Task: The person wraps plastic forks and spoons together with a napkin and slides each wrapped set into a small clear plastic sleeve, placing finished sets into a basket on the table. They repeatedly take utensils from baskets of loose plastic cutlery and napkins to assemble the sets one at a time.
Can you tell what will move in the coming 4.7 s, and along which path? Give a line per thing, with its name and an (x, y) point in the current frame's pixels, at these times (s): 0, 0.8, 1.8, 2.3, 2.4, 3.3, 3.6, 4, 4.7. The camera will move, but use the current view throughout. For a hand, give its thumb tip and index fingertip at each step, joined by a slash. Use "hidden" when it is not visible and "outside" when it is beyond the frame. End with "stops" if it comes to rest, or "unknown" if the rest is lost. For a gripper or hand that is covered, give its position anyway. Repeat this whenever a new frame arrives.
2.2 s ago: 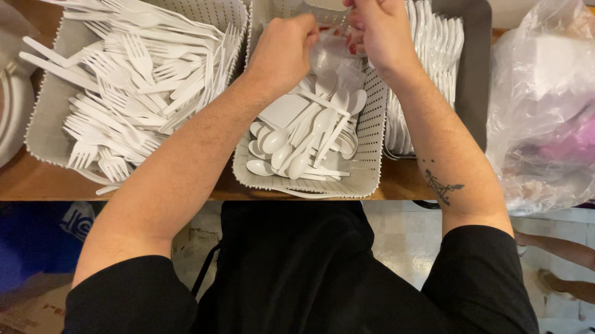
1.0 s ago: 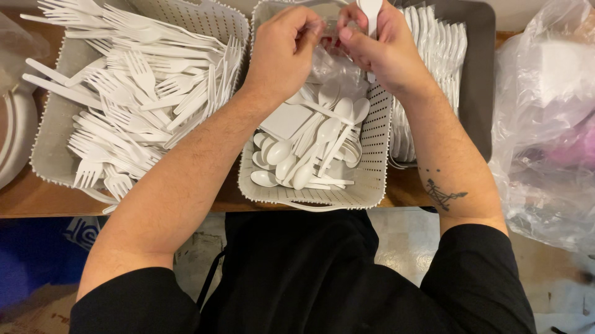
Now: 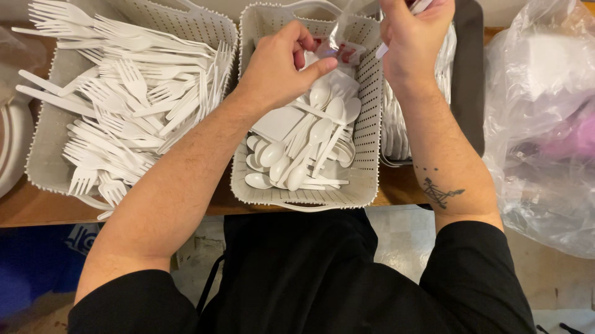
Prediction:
white plastic fork and spoon set: (409, 17) (385, 20) (392, 23) (358, 24) (349, 25) (325, 52) (320, 64) (317, 74) (316, 89)
clear plastic sleeve: (342, 24) (332, 41) (326, 9) (256, 7) (237, 5) (319, 94) (316, 73) hidden hidden
left hand: (329, 65)/(307, 51) (326, 46)/(321, 50) unknown
right hand: outside (337, 25)/(374, 23) outside/(378, 4) outside/(351, 19) outside/(346, 23) (303, 79)/(303, 59) (330, 34)/(334, 30) (336, 78)/(327, 69) (325, 100)/(323, 87)

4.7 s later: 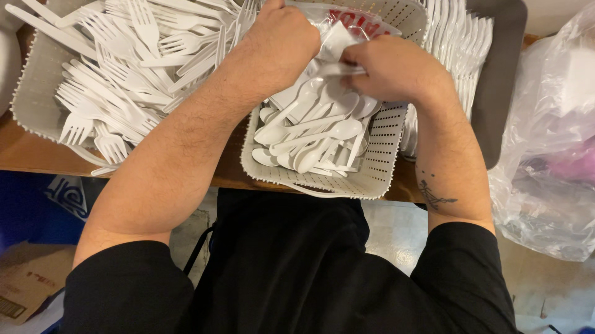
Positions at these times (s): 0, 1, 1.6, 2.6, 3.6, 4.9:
white plastic fork and spoon set: (338, 70) (397, 10) (411, 10) (393, 15) (414, 4) (400, 14)
white paper napkin: (335, 42) (335, 24) (352, 30) (336, 49) (348, 14) (329, 1)
left hand: (290, 52)/(297, 56) (324, 38)/(318, 19) (298, 48)/(299, 48) (331, 22)/(323, 21) (360, 37)/(365, 4) outside
right hand: (347, 82)/(347, 68) (368, 7)/(371, 9) outside/(385, 3) (352, 42)/(353, 6) outside outside

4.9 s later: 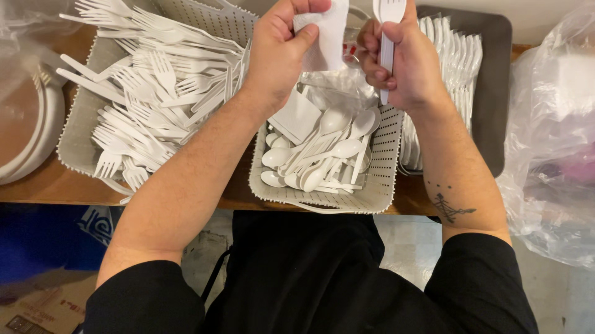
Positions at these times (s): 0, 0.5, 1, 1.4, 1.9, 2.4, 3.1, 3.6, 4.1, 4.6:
white plastic fork and spoon set: (388, 42) (380, 32) (376, 35) (382, 38) (382, 35) (381, 39) (385, 33) (377, 37) (328, 105) (373, 53)
white paper napkin: (323, 37) (333, 39) (337, 42) (333, 45) (330, 39) (330, 39) (330, 47) (329, 50) (319, 40) (307, 30)
white paper napkin: hidden hidden hidden hidden hidden hidden hidden (325, 138) (334, 125) (351, 39)
left hand: (317, 28)/(325, 9) (333, 37)/(338, 23) (349, 70)/(341, 31) (342, 61)/(337, 26) (342, 63)/(338, 22) (343, 67)/(339, 25) (338, 57)/(336, 20) (339, 61)/(341, 36) (276, 8)/(263, 38) (317, 15)/(309, 17)
right hand: (389, 27)/(383, 14) (358, 37)/(357, 28) (346, 46)/(351, 28) (354, 40)/(359, 32) (352, 42)/(357, 25) (352, 46)/(354, 27) (358, 37)/(357, 26) (345, 50)/(355, 32) (346, 122)/(338, 97) (346, 61)/(348, 46)

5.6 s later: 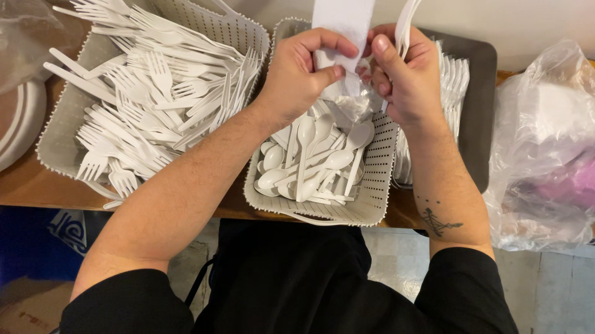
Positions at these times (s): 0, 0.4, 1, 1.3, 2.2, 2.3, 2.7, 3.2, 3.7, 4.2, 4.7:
white plastic fork and spoon set: (402, 39) (401, 44) (387, 48) (386, 49) (360, 84) (358, 85) (362, 65) (364, 60) (366, 65) (359, 58) (344, 65)
white paper napkin: (341, 30) (349, 46) (352, 51) (348, 48) (334, 51) (332, 53) (324, 44) (328, 44) (332, 50) (327, 45) (341, 49)
left hand: (344, 72)/(352, 54) (349, 81)/(352, 65) (364, 92)/(337, 68) (348, 65)/(335, 68) (329, 74)/(349, 39) (331, 73)/(351, 43) (325, 56)/(336, 14) (328, 39)/(342, 16) (328, 56)/(346, 20) (323, 60)/(338, 19) (335, 55)/(355, 38)
right hand: (378, 41)/(372, 40) (375, 44)/(371, 44) (360, 56)/(360, 50) (361, 56)/(363, 56) (352, 93)/(358, 83) (352, 93)/(354, 83) (362, 74)/(365, 62) (361, 71)/(367, 56) (366, 77)/(369, 59) (341, 86)/(337, 55) (349, 79)/(350, 71)

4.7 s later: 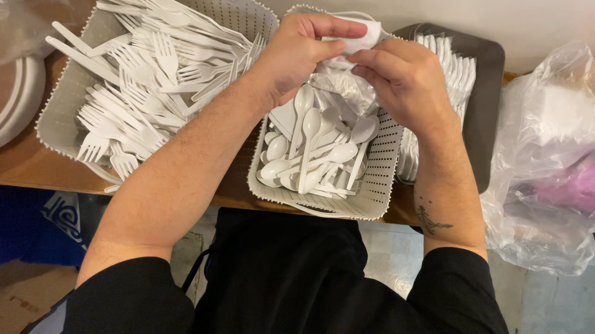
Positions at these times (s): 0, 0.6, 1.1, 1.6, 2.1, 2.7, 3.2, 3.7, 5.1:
white plastic fork and spoon set: (353, 58) (361, 53) (361, 50) (369, 41) (360, 48) (369, 55) (365, 80) (392, 91) (401, 93)
clear plastic sleeve: hidden hidden hidden hidden hidden hidden hidden (358, 90) (364, 77)
white paper napkin: (351, 41) (350, 28) (350, 28) (346, 23) (346, 19) (359, 30) (368, 53) (403, 59) (404, 62)
left hand: (345, 46)/(366, 30) (342, 26)/(352, 8) (342, 31)/(349, 8) (343, 27)/outside (346, 17)/outside (359, 33)/(380, 10) (374, 56)/(373, 45) (343, 70)/(357, 60) (355, 70)/(353, 71)
right hand: (357, 72)/(359, 63) (358, 69)/(372, 44) (361, 66)/(364, 57) (371, 60)/(378, 35) (362, 61)/(366, 35) (370, 66)/(356, 84) (380, 73)/(359, 98) (428, 26)/(404, 33) (418, 31)/(395, 48)

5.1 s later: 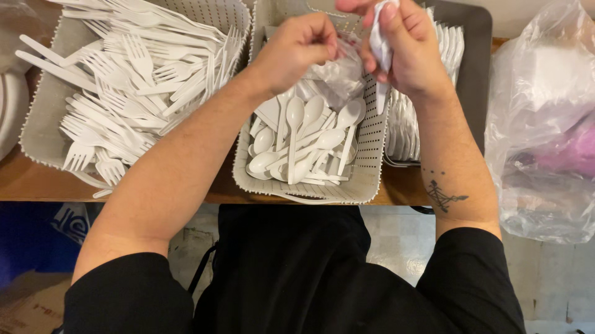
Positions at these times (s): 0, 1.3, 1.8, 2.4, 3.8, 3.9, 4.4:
white plastic fork and spoon set: (382, 71) (384, 52) (374, 60) (337, 50) (337, 39) (336, 40) (337, 33)
clear plastic sleeve: (344, 58) (348, 38) (325, 12) outside outside (304, 2) outside
white paper napkin: (381, 37) (382, 16) (370, 24) (333, 42) (335, 34) (334, 35) (333, 27)
left hand: (334, 52)/(332, 53) (334, 73)/(325, 63) outside outside (324, 19)/outside (323, 18)/outside (327, 25)/outside
right hand: (392, 3)/(371, 24) outside/(368, 2) (371, 6)/(358, 6) (330, 46)/(340, 25) (326, 41)/outside (323, 42)/outside (328, 32)/outside

